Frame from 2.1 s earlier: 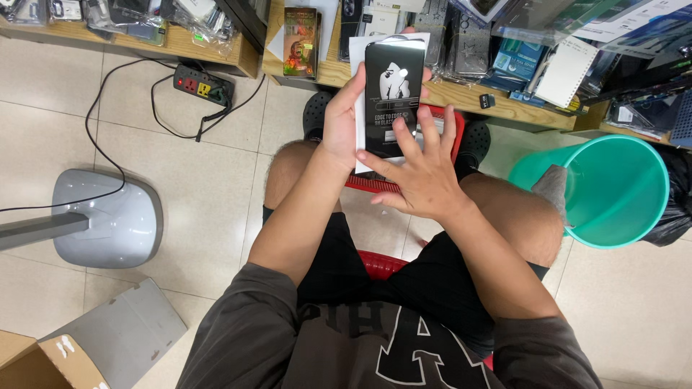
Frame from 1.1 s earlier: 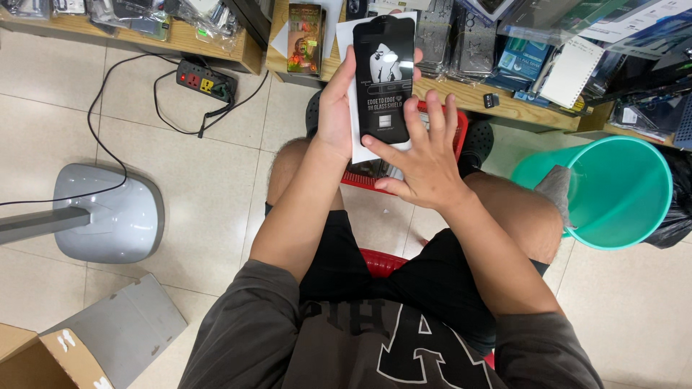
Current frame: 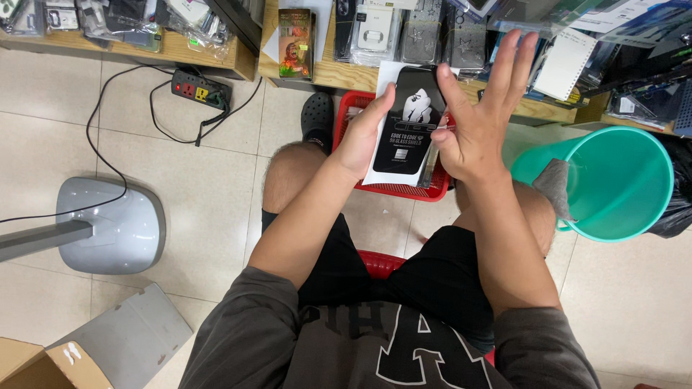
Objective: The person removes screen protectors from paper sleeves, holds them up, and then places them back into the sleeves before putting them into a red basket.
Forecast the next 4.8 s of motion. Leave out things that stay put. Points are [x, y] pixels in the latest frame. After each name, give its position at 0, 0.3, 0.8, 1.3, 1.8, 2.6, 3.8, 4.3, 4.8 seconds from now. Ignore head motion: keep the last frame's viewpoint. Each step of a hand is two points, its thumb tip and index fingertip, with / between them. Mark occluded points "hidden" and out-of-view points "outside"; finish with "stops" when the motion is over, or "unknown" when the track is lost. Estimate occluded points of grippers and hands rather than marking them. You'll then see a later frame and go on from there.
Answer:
black screen protector with gorilla print: [411, 120] [413, 121] [409, 118] [377, 90] [389, 102] [419, 127] [489, 138] [491, 134] [481, 136]
white paper sleeve: [381, 124] [388, 130] [379, 123] [347, 100] [358, 111] [390, 135] [393, 111] [398, 115] [400, 117]
left hand: [394, 86]/[427, 80] [400, 94]/[424, 82] [391, 88]/[424, 87] [344, 58]/[403, 61] [364, 68]/[417, 73] [405, 100]/[445, 102] [376, 79]/[411, 83] [381, 80]/[413, 85] [385, 83]/[407, 81]
right hand: [438, 138]/[440, 68] [405, 156]/[403, 89] [421, 139]/[430, 71] [364, 193]/[350, 147] [402, 170]/[384, 123] [453, 127]/[472, 58] [568, 103]/[520, 65] [564, 89]/[522, 59] [551, 100]/[504, 73]

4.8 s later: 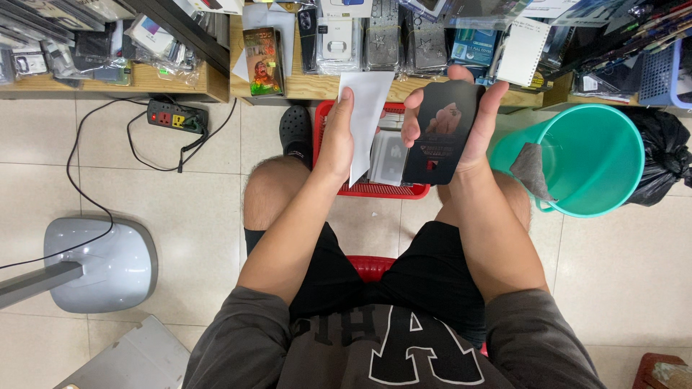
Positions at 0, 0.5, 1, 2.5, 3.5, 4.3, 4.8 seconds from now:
black screen protector with gorilla print: [442, 132] [434, 127] [445, 114] [425, 102] [461, 115] [493, 74] [472, 75]
white paper sleeve: [365, 122] [367, 121] [370, 123] [402, 139] [416, 183] [401, 163] [405, 162]
left hand: [345, 91]/[369, 86] [348, 91]/[373, 85] [355, 92]/[374, 80] [428, 144]/[412, 109] [417, 141]/[452, 155] [414, 142]/[402, 147] [411, 136]/[414, 131]
right hand: [501, 90]/[453, 70] [486, 79]/[438, 70] [498, 60]/[454, 49] [466, 68]/[434, 44] [537, 67]/[477, 49] [578, 37]/[526, 16] [553, 37]/[491, 21]

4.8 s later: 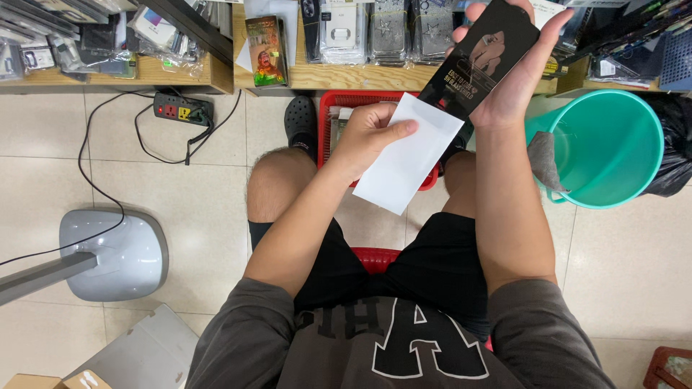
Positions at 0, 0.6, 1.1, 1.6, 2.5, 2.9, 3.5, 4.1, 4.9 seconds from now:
black screen protector with gorilla print: [479, 62] [412, 70] hidden hidden hidden hidden hidden hidden hidden
white paper sleeve: [409, 153] [391, 132] [380, 127] [374, 91] [355, 148] [355, 148] [355, 148] [355, 148] hidden
white paper sleeve: [389, 143] [389, 143] [389, 143] [389, 143] [389, 143] [383, 141] [345, 104] [306, 110] [316, 156]
left hand: [415, 126]/[418, 121] [394, 103]/[391, 111] [384, 93]/[384, 98] [326, 62]/[307, 43] [335, 67]/[326, 52] [347, 66]/[341, 51] [375, 68]/[388, 58] [285, 36]/[355, 6] [360, 82]/[401, 82]
right hand: [567, 18]/[500, 2] [453, 46]/[430, 51] [403, 86]/[392, 86] [387, 96]/[386, 88] [379, 162]/[411, 153] [399, 156]/[404, 154] [393, 85]/[389, 75] [363, 156]/[386, 101] [417, 102]/[414, 50]

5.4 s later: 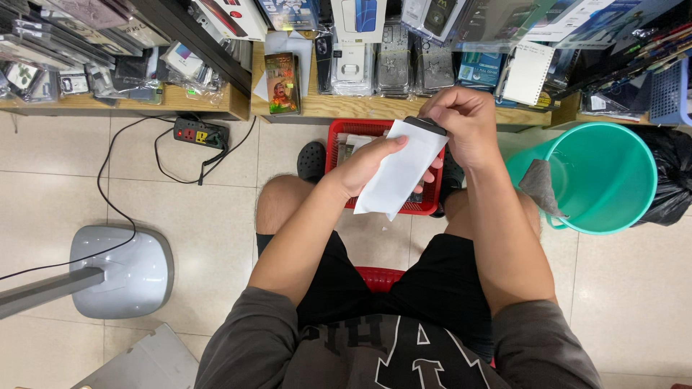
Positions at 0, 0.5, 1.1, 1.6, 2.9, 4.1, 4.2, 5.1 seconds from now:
white paper sleeve: [399, 170] [399, 173] [384, 172] [367, 162] [341, 145] [350, 145] [350, 146] [328, 140]
black screen protector with gorilla print: [426, 125] [439, 115] [427, 120] [394, 158] [369, 136] [374, 138] [374, 139] [352, 131]
left hand: [410, 136]/[438, 150] [410, 154]/[433, 149] [393, 122]/[429, 133] [388, 107]/[408, 107] [345, 98]/[382, 81] [356, 104]/[387, 80] [357, 105]/[384, 81] [322, 97]/[350, 75]
right hand: [427, 114]/[431, 119] [464, 87]/[466, 89] [467, 78]/[473, 83] [405, 111]/[406, 115] [401, 144]/[371, 113] [375, 157]/[376, 95] [366, 165]/[364, 107] [345, 211]/[325, 162]

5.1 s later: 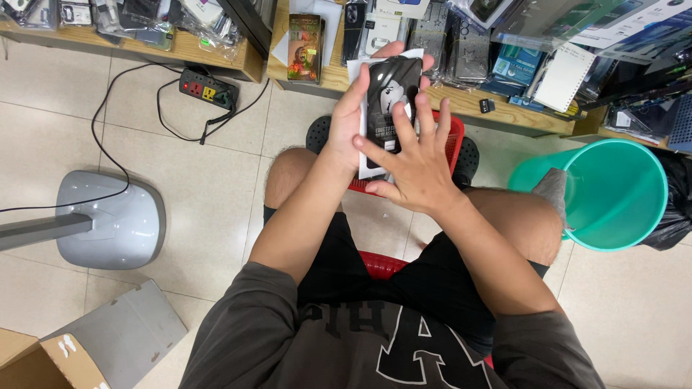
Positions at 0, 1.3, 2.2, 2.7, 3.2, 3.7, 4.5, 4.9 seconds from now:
white paper sleeve: [363, 117] [342, 105] [354, 112] [363, 119] [371, 127] [385, 145] [384, 108] [377, 97]
black screen protector with gorilla print: [390, 111] [371, 98] [385, 110] [395, 117] [403, 123] [405, 129] [405, 107] [487, 85]
left hand: [366, 68]/[400, 48] [337, 48]/[371, 31] [357, 61]/[391, 52] [370, 69]/[407, 58] [384, 77]/[421, 68] [391, 77]/[432, 74] [389, 76]/[407, 47] [362, 58]/[380, 32]
right hand: [368, 194]/[354, 140] [386, 192]/[366, 143] [385, 190]/[368, 141] [386, 182]/[385, 125] [419, 150]/[426, 87] [395, 158]/[399, 90] [389, 139]/[436, 75] [498, 106]/[498, 56]

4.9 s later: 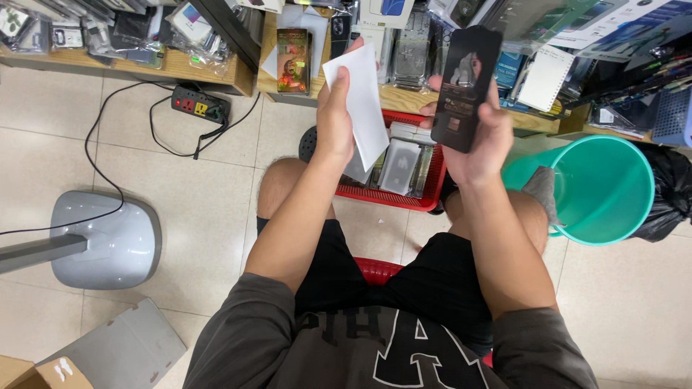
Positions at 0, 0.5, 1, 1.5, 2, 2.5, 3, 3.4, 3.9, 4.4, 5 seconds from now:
white paper sleeve: [361, 106] [372, 114] [376, 114] [381, 117] [383, 116] [389, 115] [390, 116] [386, 113] [382, 119] [370, 118] [360, 105]
black screen protector with gorilla print: [465, 90] [472, 104] [468, 116] [469, 102] [448, 102] [453, 103] [459, 118] [418, 99] [412, 100] [393, 109] [385, 118]
left hand: [344, 69]/[361, 44] [361, 75]/[375, 55] [368, 68]/[385, 62] [373, 73]/[394, 72] [372, 84]/[382, 75] [380, 80]/[398, 84] [380, 78]/[397, 90] [375, 85]/[385, 79] [385, 93]/[389, 82] [369, 79]/[379, 77] [356, 69]/[369, 56]
right hand: [476, 109]/[475, 62] [507, 104]/[471, 95] [509, 121]/[467, 100] [509, 104]/[464, 87] [482, 106]/[451, 71] [494, 94]/[434, 80] [499, 122]/[447, 99] [402, 129]/[454, 67] [386, 122]/[452, 75] [441, 102]/[424, 107] [426, 99]/[390, 111]

